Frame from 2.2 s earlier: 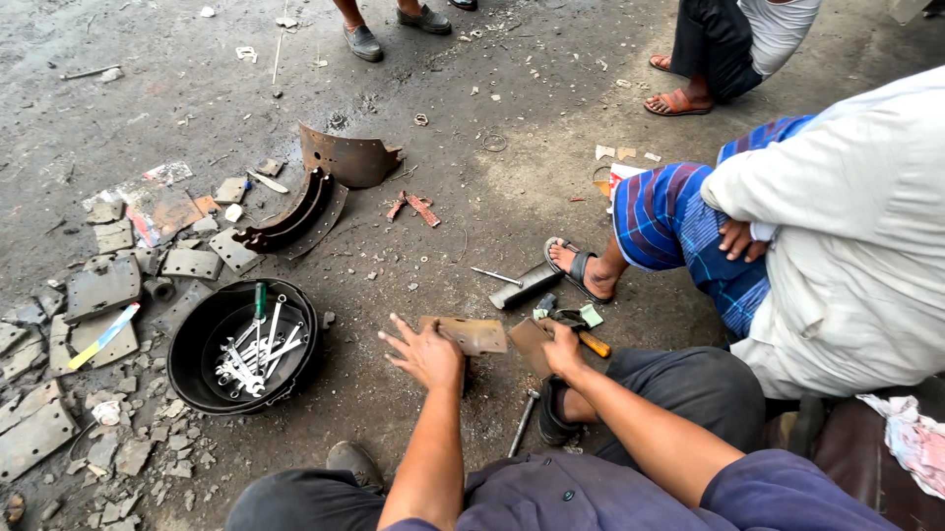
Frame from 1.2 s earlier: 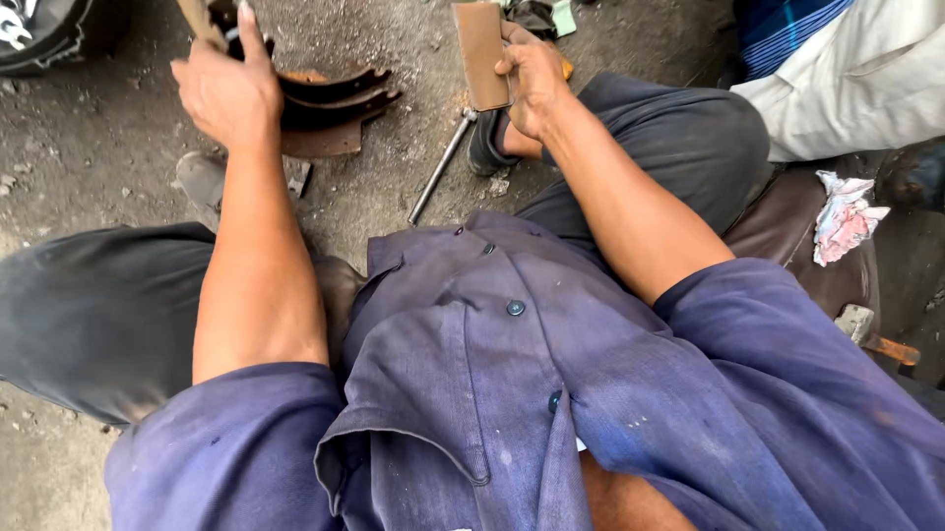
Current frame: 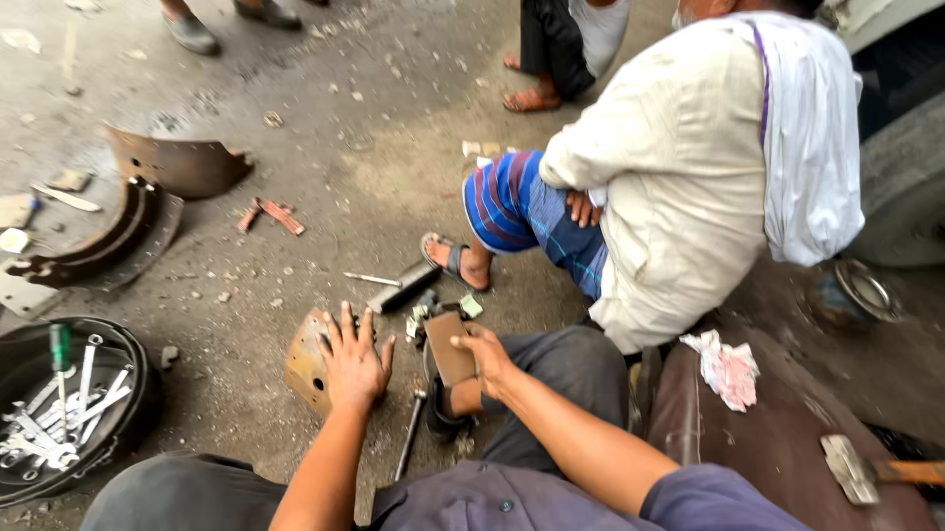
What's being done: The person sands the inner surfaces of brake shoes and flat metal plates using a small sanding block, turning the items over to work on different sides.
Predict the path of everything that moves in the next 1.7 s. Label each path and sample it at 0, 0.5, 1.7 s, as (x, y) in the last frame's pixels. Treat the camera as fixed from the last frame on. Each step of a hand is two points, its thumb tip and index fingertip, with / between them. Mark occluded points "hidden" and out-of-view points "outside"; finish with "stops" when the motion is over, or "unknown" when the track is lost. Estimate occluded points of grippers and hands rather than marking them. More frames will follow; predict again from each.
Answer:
rusty curved brake shoe: (317, 361) (339, 376) (351, 383)
folded brown sandpaper block: (449, 348) (433, 375) (396, 372)
left hand: (392, 337)/(366, 308) (412, 342)/(375, 320) (360, 342)/(356, 341)
right hand: (455, 339)/(451, 328) (436, 366)/(432, 352) (394, 363)/(385, 362)

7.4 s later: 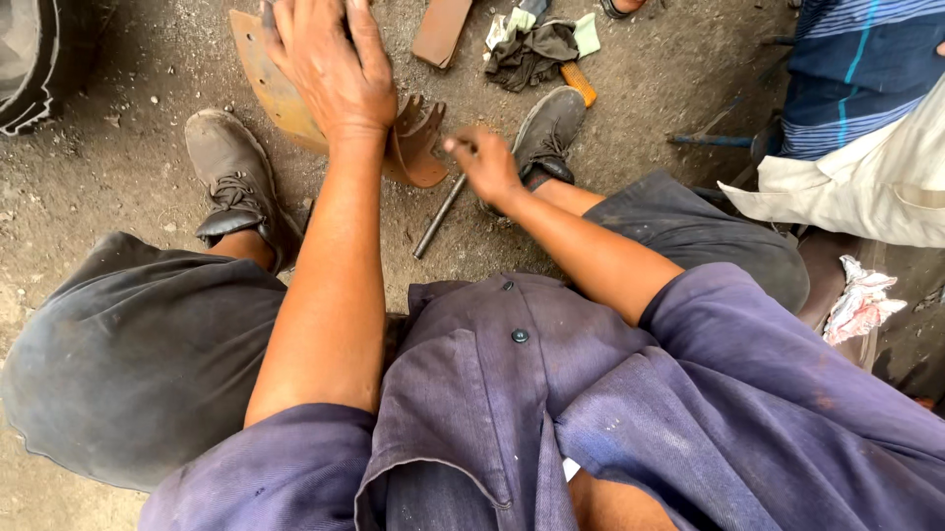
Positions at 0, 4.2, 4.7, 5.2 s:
rusty curved brake shoe: (332, 100) hidden hidden (321, 60)
folded brown sandpaper block: (442, 30) hidden (388, 82) (373, 99)
right hand: (449, 138)/(452, 138) (437, 143)/(432, 143) (391, 97)/(386, 69) (371, 124)/(363, 106)

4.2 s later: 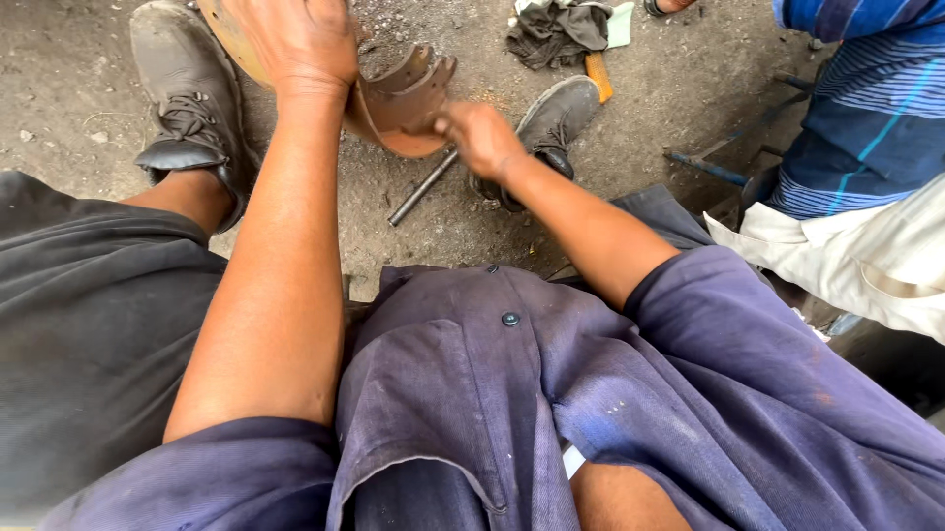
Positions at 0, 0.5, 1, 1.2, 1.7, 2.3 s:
rusty curved brake shoe: hidden hidden (330, 4) outside outside (364, 18)
folded brown sandpaper block: hidden (395, 52) (368, 78) (369, 64) (445, 80) (525, 41)
right hand: (436, 125)/(429, 122) (395, 63)/(394, 31) (367, 86)/(361, 64) (374, 71)/(374, 64) (444, 80)/(452, 50) (593, 28)/(476, 64)

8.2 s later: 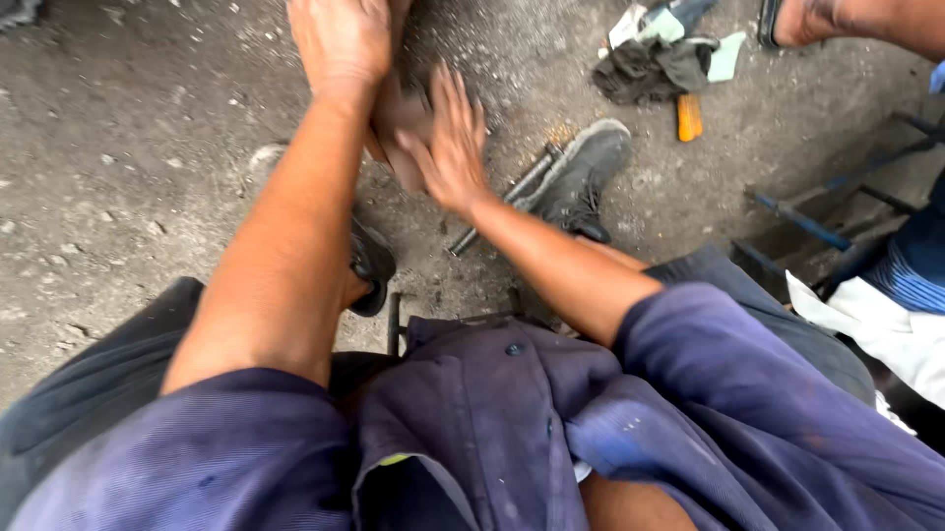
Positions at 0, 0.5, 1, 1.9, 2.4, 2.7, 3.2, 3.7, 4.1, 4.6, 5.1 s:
rusty curved brake shoe: (387, 81) hidden hidden (373, 55) (372, 47) (377, 45) (363, 40) (367, 34) (376, 29) (376, 41) (371, 22)
folded brown sandpaper block: (409, 125) (399, 93) (434, 51) outside outside (388, 80) outside outside outside outside outside
right hand: (399, 129)/(443, 68) (387, 100)/(431, 39) (417, 74)/(464, 20) (511, 11)/outside (431, 24)/outside (406, 94)/(390, 84) outside outside outside outside (439, 134)/(419, 115)

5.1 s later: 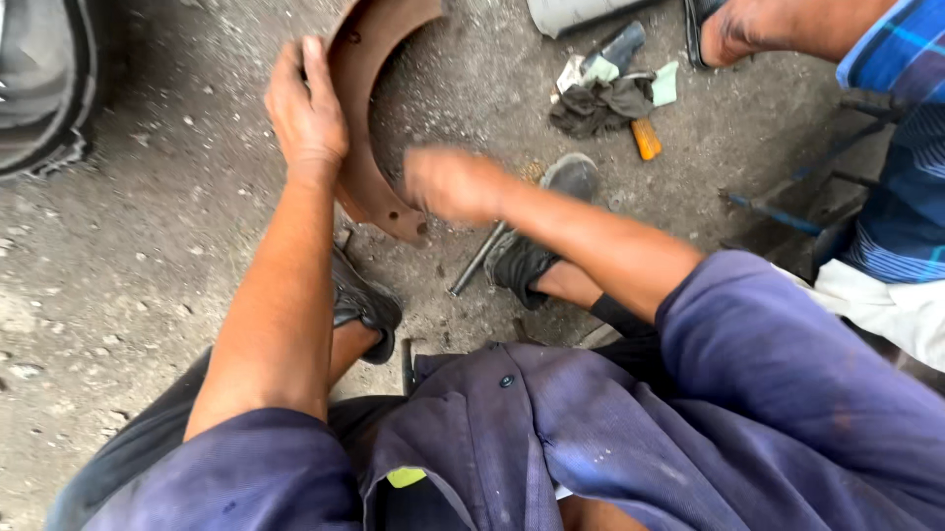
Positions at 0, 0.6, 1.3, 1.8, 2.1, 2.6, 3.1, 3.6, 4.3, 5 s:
rusty curved brake shoe: (356, 111) (355, 134) (360, 114) (325, 107) (330, 95) (334, 137) (316, 54) (284, 52) (282, 76) (272, 73)
folded brown sandpaper block: (405, 66) (380, 97) (506, 181) (519, 193) (550, 164) (623, 324) (582, 267) (571, 255) (558, 261) (557, 260)
left hand: (313, 50)/(299, 47) (317, 47)/(313, 54) (337, 72)/(316, 68) (364, 197)/(314, 199) (378, 205)/(339, 196) (421, 244)/(381, 224) (414, 177)/(355, 188) (400, 148)/(401, 168) (376, 185)/(299, 155) (366, 198)/(304, 198)
right hand: (427, 192)/(408, 179) (403, 140)/(388, 128) (524, 200)/(503, 186) (535, 190)/(536, 160) (568, 177)/(574, 144) (662, 319)/(666, 312) (599, 285)/(597, 271) (585, 268)/(586, 259) (572, 270)/(567, 245) (575, 267)/(569, 242)

